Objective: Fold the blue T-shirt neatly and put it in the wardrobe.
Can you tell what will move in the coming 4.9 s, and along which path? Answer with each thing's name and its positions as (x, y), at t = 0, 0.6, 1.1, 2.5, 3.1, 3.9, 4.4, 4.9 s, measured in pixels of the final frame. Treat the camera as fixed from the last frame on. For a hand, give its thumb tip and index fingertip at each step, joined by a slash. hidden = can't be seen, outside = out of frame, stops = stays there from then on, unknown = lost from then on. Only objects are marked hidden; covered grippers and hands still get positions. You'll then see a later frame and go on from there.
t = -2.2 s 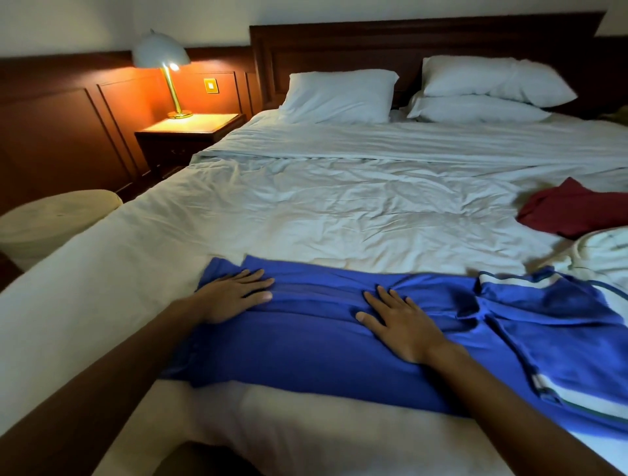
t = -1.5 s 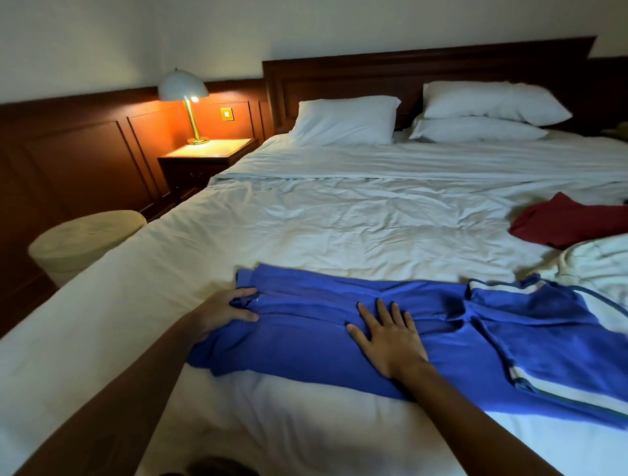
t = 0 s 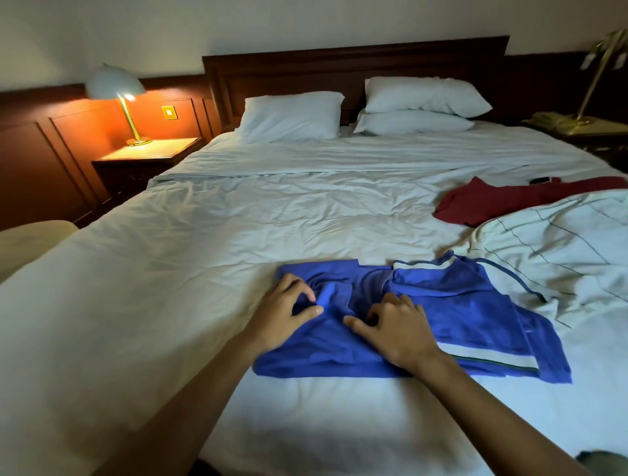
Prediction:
blue polo shirt with white collar: (422, 314) (422, 316) (419, 317) (393, 327) (410, 321) (404, 324) (401, 328) (415, 315)
left hand: (320, 308)/(313, 301) (301, 362)/(298, 291) (311, 325)/(304, 298) (310, 282)/(306, 264) (298, 286)/(296, 269) (327, 287)/(321, 267) (339, 282)/(336, 262) (336, 293)/(339, 272)
right hand: (348, 317)/(371, 331) (361, 302)/(375, 320) (341, 316)/(363, 319) (356, 274)/(357, 266) (334, 305)/(350, 293) (376, 271)/(381, 272) (361, 258)/(369, 257) (350, 325)/(342, 307)

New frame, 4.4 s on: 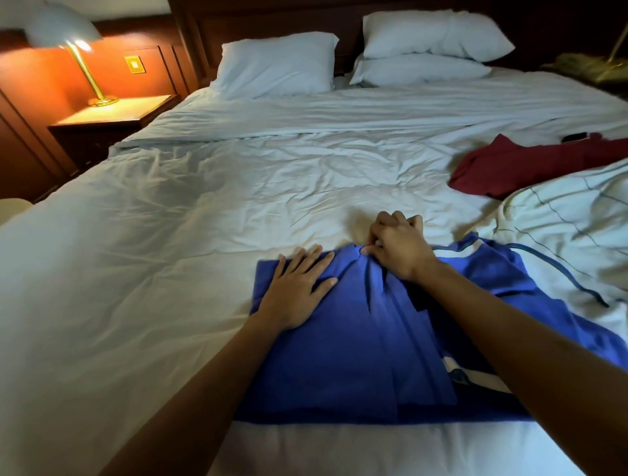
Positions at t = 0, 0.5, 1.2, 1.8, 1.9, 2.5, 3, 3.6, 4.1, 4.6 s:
blue polo shirt with white collar: (412, 334) (434, 326) (411, 329) (407, 323) (406, 322) (340, 326) (315, 338) (311, 331) (358, 332) (358, 344)
left hand: (334, 278)/(331, 250) (330, 293)/(334, 265) (350, 323)/(347, 290) (348, 321)/(344, 289) (348, 320)/(346, 289) (253, 257)/(287, 259) (265, 292)/(266, 288) (260, 343)/(258, 270) (310, 286)/(277, 252) (281, 304)/(273, 281)
right hand: (362, 245)/(371, 243) (348, 350)/(338, 314) (526, 283)/(562, 280) (490, 285)/(503, 266) (499, 286)/(502, 268) (306, 217)/(301, 183) (302, 318)/(303, 304) (347, 273)/(354, 251) (441, 338)/(450, 343) (429, 342)/(435, 301)

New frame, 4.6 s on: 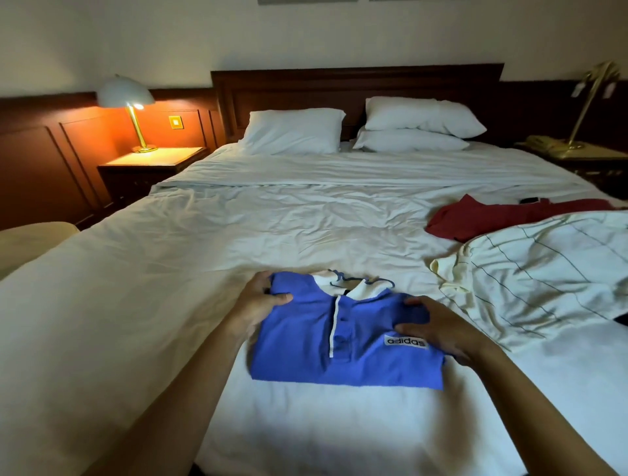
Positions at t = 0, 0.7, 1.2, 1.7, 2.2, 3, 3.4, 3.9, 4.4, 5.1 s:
blue polo shirt with white collar: (345, 334) (346, 344) (345, 338) (341, 337) (343, 340) (342, 346) (343, 346) (344, 349) (344, 345) (344, 344)
left hand: (290, 301)/(285, 285) (316, 306)/(305, 282) (283, 282)/(283, 285) (299, 334)/(281, 310) (275, 377)/(280, 323) (306, 310)/(302, 292) (310, 318)/(305, 299) (330, 275)/(321, 287) (307, 301)/(313, 281) (302, 286)/(298, 280)
right hand: (395, 332)/(402, 305) (391, 302)/(404, 298) (392, 286)/(400, 291) (402, 339)/(415, 328) (406, 375)/(424, 352) (394, 330)/(394, 309) (386, 327)/(390, 319) (361, 267)/(367, 289) (365, 290)/(364, 286) (369, 286)/(376, 290)

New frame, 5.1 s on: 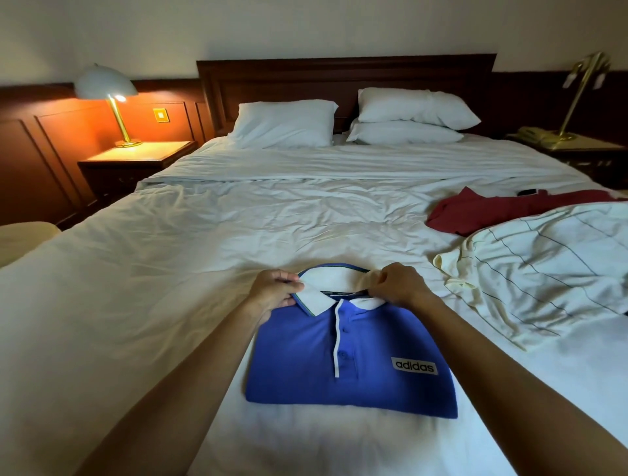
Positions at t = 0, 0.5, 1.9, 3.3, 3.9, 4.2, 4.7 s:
left hand: (303, 287)/(299, 281) (305, 292)/(302, 282) (303, 281)/(302, 278) (299, 275)/(302, 283) (299, 275)/(302, 282) (300, 275)/(302, 282) (313, 268)/(304, 277)
right hand: (375, 286)/(381, 289) (385, 287)/(373, 281) (378, 293)/(385, 264) (368, 290)/(383, 278) (365, 306)/(377, 280) (376, 327)/(379, 275) (355, 278)/(377, 286)

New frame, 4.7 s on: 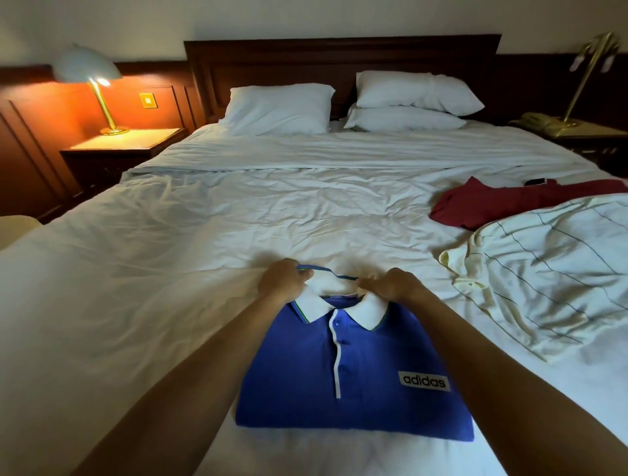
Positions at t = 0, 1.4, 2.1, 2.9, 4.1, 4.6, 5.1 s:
left hand: (310, 267)/(300, 276) (319, 271)/(318, 270) (313, 282)/(294, 291) (300, 292)/(308, 268) (283, 290)/(277, 289) (278, 301)/(281, 303) (277, 300)/(278, 304)
right hand: (356, 279)/(379, 286) (363, 269)/(366, 273) (353, 298)/(361, 304) (365, 297)/(374, 286) (418, 274)/(417, 290) (421, 308)/(422, 309) (425, 303)/(443, 324)

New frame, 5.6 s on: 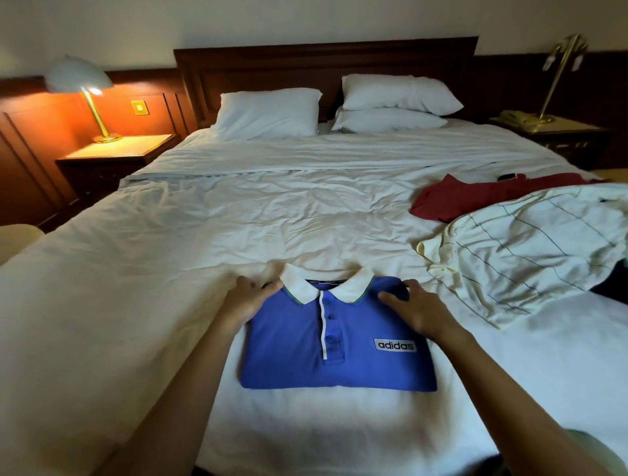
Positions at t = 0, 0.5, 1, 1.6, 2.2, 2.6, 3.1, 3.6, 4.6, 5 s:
blue polo shirt with white collar: (337, 332) (336, 334) (335, 335) (337, 336) (336, 327) (226, 45) hidden hidden hidden hidden
left hand: (281, 281)/(267, 289) (271, 348)/(261, 352) (308, 319)/(292, 292) (306, 277)/(285, 277) (297, 284)/(297, 275) (166, 27)/(151, 16) unknown
right hand: (381, 293)/(402, 285) (410, 338)/(442, 359) (349, 322)/(359, 294) (359, 283)/(377, 269) (358, 284)/(355, 278) (272, 38)/(281, 33) unknown

